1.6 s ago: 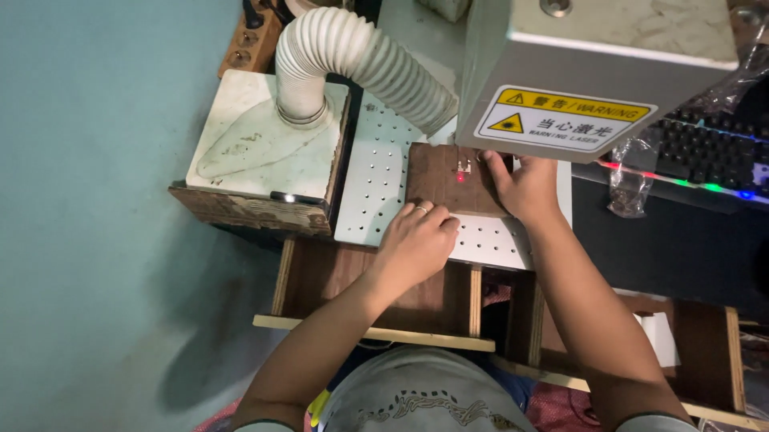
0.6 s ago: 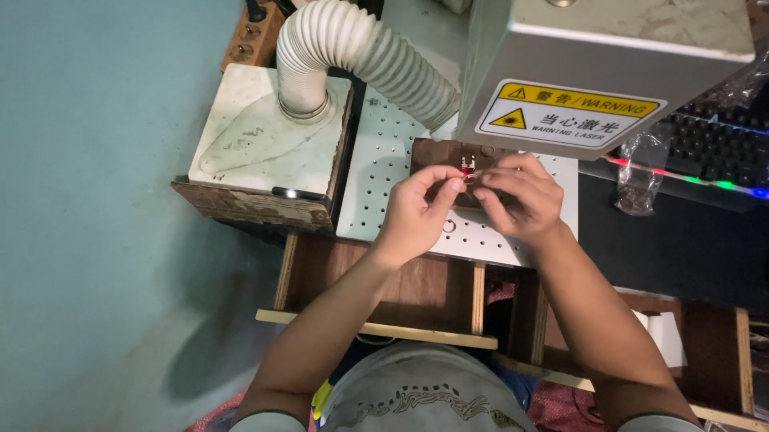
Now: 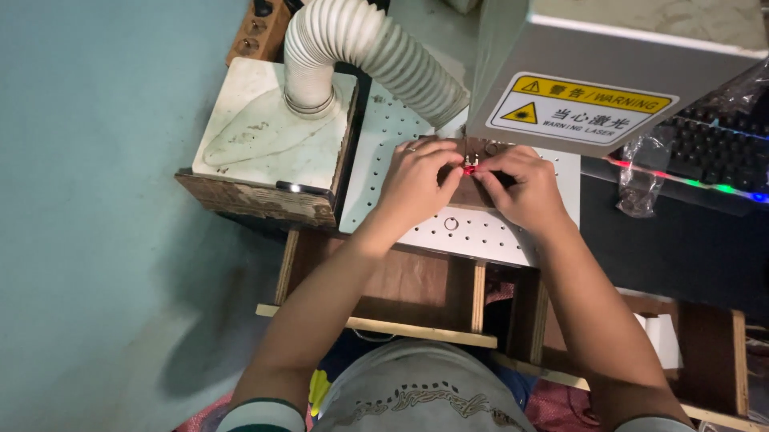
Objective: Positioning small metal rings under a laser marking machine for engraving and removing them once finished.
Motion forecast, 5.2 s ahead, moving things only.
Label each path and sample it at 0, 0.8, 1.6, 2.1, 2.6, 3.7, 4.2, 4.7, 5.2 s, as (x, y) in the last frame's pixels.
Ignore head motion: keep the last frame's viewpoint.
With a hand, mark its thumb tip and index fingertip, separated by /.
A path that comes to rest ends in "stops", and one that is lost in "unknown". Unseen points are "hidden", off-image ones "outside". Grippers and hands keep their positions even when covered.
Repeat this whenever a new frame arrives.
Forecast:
small metal ring: (451, 223) (451, 223) (451, 223) (451, 223) (451, 223) (451, 223) (451, 223) (455, 215) (460, 205)
left hand: (459, 171)/(461, 160) (460, 168)/(464, 161) (462, 166)/(465, 162) (446, 211)/(418, 143) (446, 210)/(418, 143) (452, 213)/(411, 138) (451, 211)/(421, 138) (453, 232)/(449, 232) (457, 206)/(462, 204)
right hand: (479, 172)/(477, 171) (481, 169)/(479, 166) (480, 170)/(477, 166) (490, 218)/(508, 153) (494, 221)/(506, 152) (482, 220)/(499, 143) (489, 175)/(493, 154) (500, 144)/(508, 136) (498, 179)/(502, 168)

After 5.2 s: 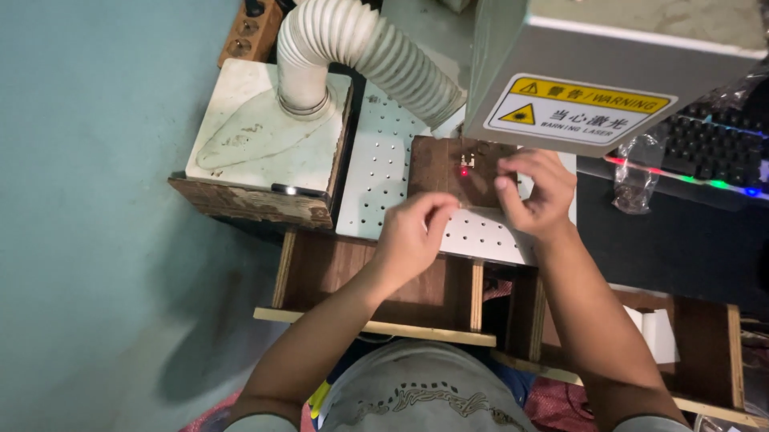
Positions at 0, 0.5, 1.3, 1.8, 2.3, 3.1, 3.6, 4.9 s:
small metal ring: (458, 205) (466, 188) (465, 170) stops
left hand: (455, 206)/(460, 204) (462, 186)/(466, 186) (456, 168)/(458, 160) (456, 169)/(456, 164) (458, 170)/(461, 164) (447, 225)/(421, 139) (441, 215)/(418, 137) (438, 218)/(417, 137)
right hand: (495, 178)/(499, 167) (471, 202)/(470, 196) (481, 172)/(478, 170) (483, 172)/(481, 163) (476, 168)/(474, 165) (491, 229)/(509, 154) stops

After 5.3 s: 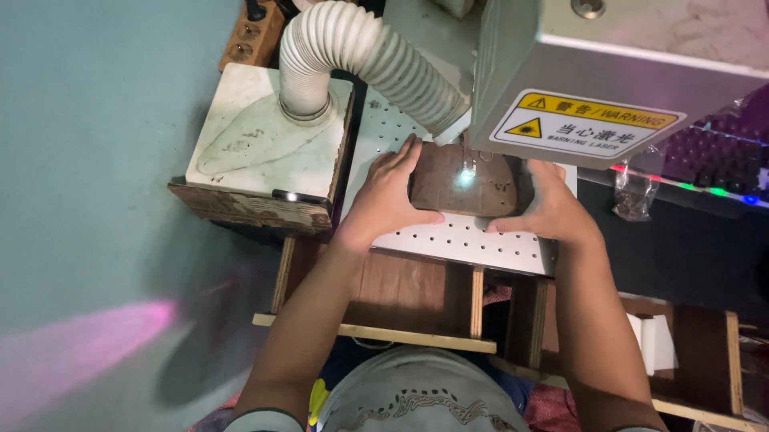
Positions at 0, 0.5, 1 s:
left hand: (440, 225)/(416, 141) (444, 233)/(433, 150) (436, 226)/(432, 159)
right hand: (490, 232)/(513, 169) (469, 185)/(470, 171) (509, 139)/(517, 129)

